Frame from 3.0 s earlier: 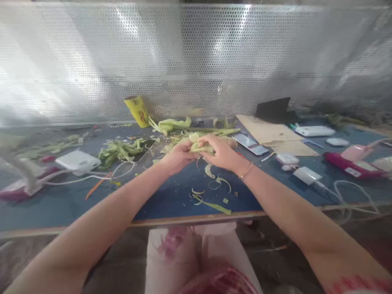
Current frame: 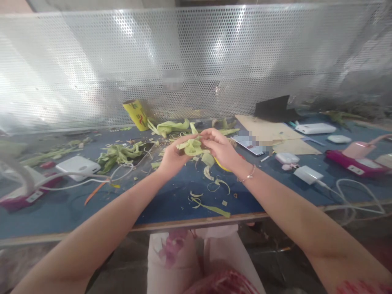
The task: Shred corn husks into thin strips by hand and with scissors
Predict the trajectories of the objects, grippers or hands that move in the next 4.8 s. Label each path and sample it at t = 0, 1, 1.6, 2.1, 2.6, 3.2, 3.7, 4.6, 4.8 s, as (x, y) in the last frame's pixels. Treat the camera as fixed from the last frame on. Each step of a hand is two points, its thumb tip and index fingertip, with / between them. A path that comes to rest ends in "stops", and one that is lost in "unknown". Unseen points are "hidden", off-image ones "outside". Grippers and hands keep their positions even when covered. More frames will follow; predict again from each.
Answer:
left hand: (198, 153)/(196, 136) (201, 158)/(205, 146) (203, 159)/(201, 142) (201, 158)/(202, 145) (192, 143)/(195, 147) (188, 142)/(190, 150) (188, 142)/(192, 147) (195, 147)/(188, 147) (194, 147)/(189, 146)
right hand: (202, 140)/(201, 137) (200, 142)/(197, 139) (204, 139)/(203, 139) (207, 141)/(205, 142) (203, 140)/(197, 139) (199, 141)/(195, 142) (209, 135)/(205, 136) stops

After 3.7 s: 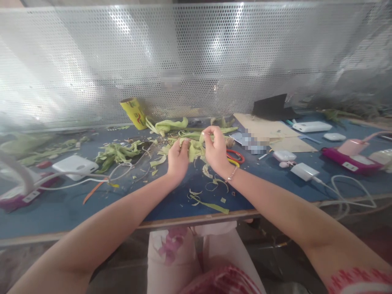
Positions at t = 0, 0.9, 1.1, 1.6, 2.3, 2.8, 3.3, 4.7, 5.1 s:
left hand: (187, 141)/(191, 145) (194, 146)/(187, 145) (193, 146)/(187, 144) (199, 149)/(195, 155) (192, 149)/(189, 149) (206, 155)/(199, 158) (204, 155)/(200, 151) (195, 141)/(197, 148) (188, 140)/(188, 148)
right hand: (207, 133)/(204, 134) (209, 134)/(206, 135) (208, 134)/(205, 136) (206, 136)/(202, 137) (209, 133)/(207, 133) (210, 132)/(208, 133) (209, 131)/(208, 133) (206, 134)/(204, 135) (201, 138)/(198, 138)

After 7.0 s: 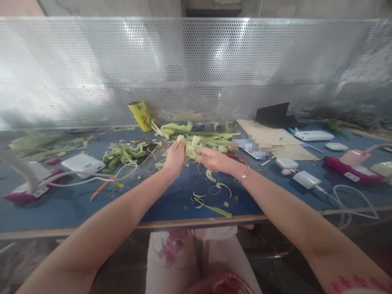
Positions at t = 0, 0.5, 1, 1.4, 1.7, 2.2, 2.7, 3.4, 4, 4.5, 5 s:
pale green corn husk bundle: (191, 148) (192, 152) (193, 150) (202, 141) (199, 141) (200, 143) (200, 148) (199, 146) (196, 149) (197, 151) (200, 155)
left hand: (186, 138)/(184, 147) (193, 141)/(190, 151) (192, 142)/(193, 149) unknown
right hand: (195, 158)/(191, 156) (200, 151)/(201, 159) (196, 156)/(205, 160) (203, 144)/(212, 151) (199, 149)/(207, 155) (201, 152)/(211, 157) (206, 159)/(214, 162) (198, 156)/(204, 156) unknown

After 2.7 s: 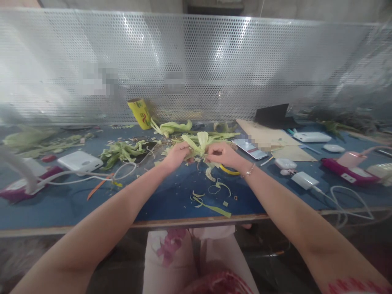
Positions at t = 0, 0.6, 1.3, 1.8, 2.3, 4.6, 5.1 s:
left hand: (190, 156)/(193, 156) (193, 154)/(193, 158) (190, 156)/(185, 156) (191, 159)/(189, 159) (194, 158)/(189, 160) (187, 139)/(184, 147) (187, 141)/(186, 147)
right hand: (206, 158)/(214, 161) (197, 156)/(203, 155) unknown

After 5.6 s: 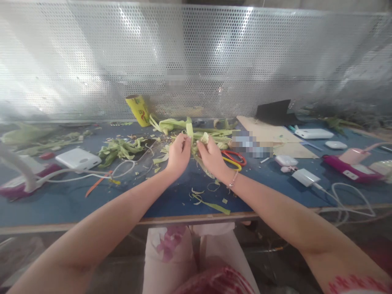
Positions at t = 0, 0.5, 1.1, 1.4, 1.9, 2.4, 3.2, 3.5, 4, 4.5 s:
left hand: (189, 139)/(188, 145) (190, 137)/(189, 144) (188, 135)/(186, 143) (186, 133)/(183, 128) (189, 134)/(188, 140) (192, 151)/(192, 152) (195, 152)/(192, 153) (196, 153)/(193, 153) (197, 145)/(199, 148) unknown
right hand: (197, 142)/(199, 144) (202, 137)/(203, 140) (204, 135)/(206, 141) (204, 136)/(210, 139) (199, 145)/(207, 146) (197, 151)/(201, 150) (203, 149)/(203, 152) (202, 151)/(203, 151) (202, 146)/(204, 146) (200, 146)/(203, 147)

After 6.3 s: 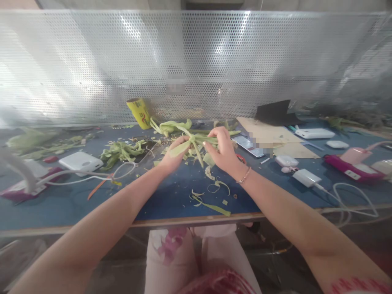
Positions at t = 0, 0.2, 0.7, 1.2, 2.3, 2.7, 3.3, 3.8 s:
pale green corn husk bundle: (191, 142) (192, 144) (193, 144) (192, 145) (195, 154) stops
left hand: (193, 144)/(193, 144) (197, 149)/(195, 146) (193, 144)/(194, 147) (196, 147)/(199, 144) (194, 158)/(197, 151) (193, 156)/(194, 156) (200, 157)/(197, 162) (198, 161)/(195, 160)
right hand: (205, 143)/(207, 140) (198, 151)/(203, 149) (198, 150)/(201, 150) (197, 150)/(197, 150) (200, 153)/(201, 147) (203, 154)/(201, 150) (202, 154)/(200, 156) (201, 154)/(199, 155)

